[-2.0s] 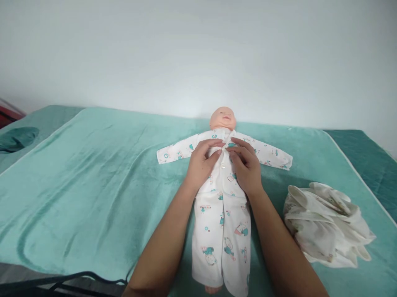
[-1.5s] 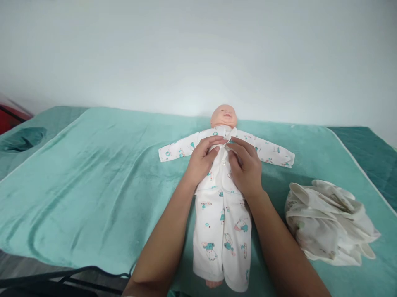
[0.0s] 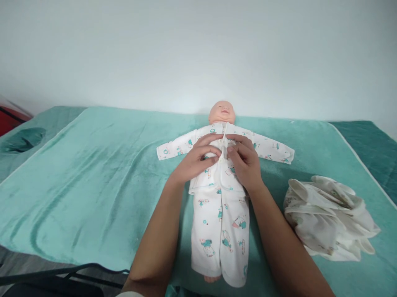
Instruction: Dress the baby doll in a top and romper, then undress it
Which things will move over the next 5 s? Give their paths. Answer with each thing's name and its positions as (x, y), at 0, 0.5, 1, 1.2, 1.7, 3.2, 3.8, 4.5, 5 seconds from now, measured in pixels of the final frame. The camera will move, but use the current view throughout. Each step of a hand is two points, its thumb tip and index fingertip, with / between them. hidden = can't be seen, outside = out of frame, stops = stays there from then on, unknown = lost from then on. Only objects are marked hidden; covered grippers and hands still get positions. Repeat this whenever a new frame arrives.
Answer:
white baby top with teal print: (221, 158) (220, 159) (220, 159) (220, 159) (221, 159) (190, 158) (252, 156) (253, 156) (255, 144)
left hand: (219, 159)/(222, 161) (220, 161)/(217, 163) (218, 160)/(219, 162) (223, 160)/(225, 161) (220, 157)/(214, 157) (179, 140)/(180, 144) (197, 140)/(198, 131) (183, 141)/(188, 130) (187, 137)/(189, 133)
right hand: (229, 149)/(229, 160) (226, 151)/(223, 160) (222, 156)/(220, 162) (225, 151)/(224, 159) (230, 149)/(234, 154) (241, 141)/(242, 137) (263, 144)/(259, 135) (259, 135)/(252, 133) (195, 137)/(194, 138)

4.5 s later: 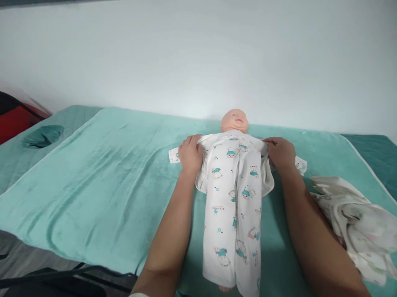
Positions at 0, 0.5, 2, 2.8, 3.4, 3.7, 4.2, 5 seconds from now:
baby doll: (234, 177) (233, 177) (246, 177) (237, 181) (236, 176) (236, 176) (229, 174) (224, 172)
white baby top with teal print: (265, 165) (268, 153) (208, 169) (205, 174) (274, 171) (275, 173) (275, 175) (272, 171)
left hand: (196, 146)/(201, 135) (199, 142)/(201, 138) (188, 151)/(192, 147) (198, 148)/(201, 142) (203, 153)/(208, 139) (267, 154)/(268, 151) (260, 151)/(259, 150) (255, 145)/(258, 143)
right hand: (271, 144)/(263, 141) (209, 143)/(207, 143) (220, 136)/(222, 134) (226, 136)/(222, 132) (273, 148)/(269, 141) (271, 147)/(266, 144) (273, 148)/(269, 145) (279, 151)/(271, 147)

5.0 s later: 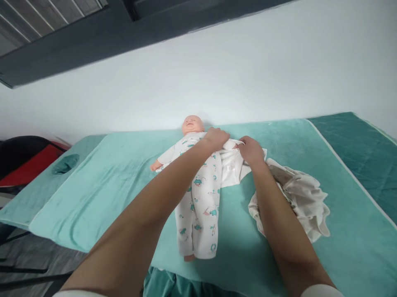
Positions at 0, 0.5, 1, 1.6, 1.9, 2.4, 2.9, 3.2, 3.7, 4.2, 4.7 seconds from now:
baby doll: (198, 171) (193, 172) (196, 174) (178, 175) stops
white baby pants with teal print: (198, 205) (198, 205) (198, 205) (194, 203) (193, 205) (192, 210) (190, 209) (193, 209) (194, 208) (195, 213) (197, 217)
left hand: (219, 144)/(224, 141) (211, 140)/(217, 137) (219, 146)/(223, 141) (185, 150)/(183, 146) (192, 155)/(185, 155) (188, 153)/(185, 162) (178, 154)/(174, 167) (175, 154)/(174, 167) (173, 155)/(172, 169) (172, 189)/(170, 204) (186, 197)/(180, 190)
right hand: (242, 145)/(238, 143) (247, 148)/(241, 143) (246, 146)/(237, 132) (201, 152)/(201, 144) (190, 160)/(195, 147) (189, 161)/(201, 162) (207, 152)/(223, 163) (204, 171)/(220, 174) (201, 184)/(213, 183) (208, 178)/(214, 181) (211, 189)/(219, 192)

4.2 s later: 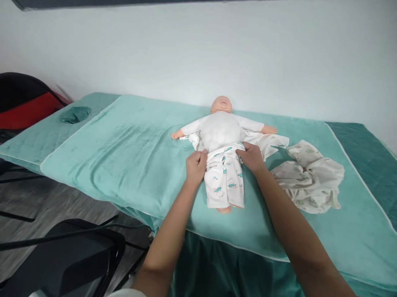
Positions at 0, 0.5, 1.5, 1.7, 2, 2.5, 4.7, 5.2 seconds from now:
white baby pants with teal print: (224, 175) (225, 177) (221, 163) (221, 158) (220, 156) (222, 159) (220, 174) (208, 178)
left hand: (205, 151)/(200, 165) (214, 162)/(209, 156) (208, 143)/(208, 140) (208, 140)/(208, 138) (209, 137)/(209, 136) (213, 148)/(209, 153) (174, 196)/(192, 164) (175, 173)/(169, 165)
right hand: (237, 150)/(241, 154) (240, 158)/(247, 162) (229, 150)/(234, 154) (230, 144)/(235, 150) (233, 139)/(237, 145) (235, 140)/(236, 144) (263, 156)/(256, 172) (174, 133)/(218, 135)

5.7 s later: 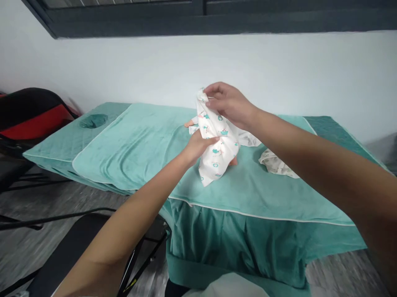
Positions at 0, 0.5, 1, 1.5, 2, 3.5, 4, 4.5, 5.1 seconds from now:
baby doll: (222, 130) (222, 130) (220, 121) (168, 119) stops
white baby top with teal print: (248, 139) (248, 139) (248, 139) (248, 139) (248, 139) (220, 147) (125, 166) (110, 213) (92, 265)
white baby pants with teal print: (215, 140) (206, 164) (203, 168) (203, 168) (203, 168) (211, 160) (139, 178) (115, 219) (80, 280)
left hand: (220, 138)/(218, 128) (215, 132)/(213, 128) (214, 109)/(216, 116) (163, 114)/(166, 120) (155, 120)/(152, 122) (225, 160)/(216, 139) (125, 173)/(116, 163) unknown
right hand: (206, 105)/(207, 94) (222, 112)/(232, 105) (214, 99)/(219, 103) (172, 100)/(174, 98) (205, 107)/(209, 111) (214, 152)/(207, 146) (210, 171)/(205, 163) (225, 166)/(220, 166) (225, 165)/(221, 166)

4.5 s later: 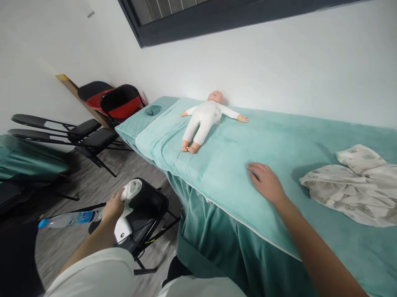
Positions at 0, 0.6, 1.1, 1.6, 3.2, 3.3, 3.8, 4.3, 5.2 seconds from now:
white baby top with teal print: (149, 180) (133, 212) (149, 201) (149, 201) (149, 201) (149, 201) (149, 201) (149, 201) hidden
white baby pants with teal print: (151, 187) (126, 219) (145, 202) (145, 202) (145, 202) (145, 202) (145, 202) (145, 202) hidden
cream baby top: (354, 192) (354, 192) (354, 192) (354, 192) (265, 149) (266, 151) (266, 150) (264, 153) (284, 159)
small cream baby garment: (359, 158) (359, 158) (359, 158) (359, 158) (314, 166) (316, 168) outside outside outside
right hand: (251, 173)/(245, 171) (252, 172)/(246, 172) (258, 172)/(251, 170) (298, 203)/(294, 198) (307, 176)/(323, 165) (309, 177)/(319, 169) outside (387, 195)/outside (302, 128)/(318, 137)

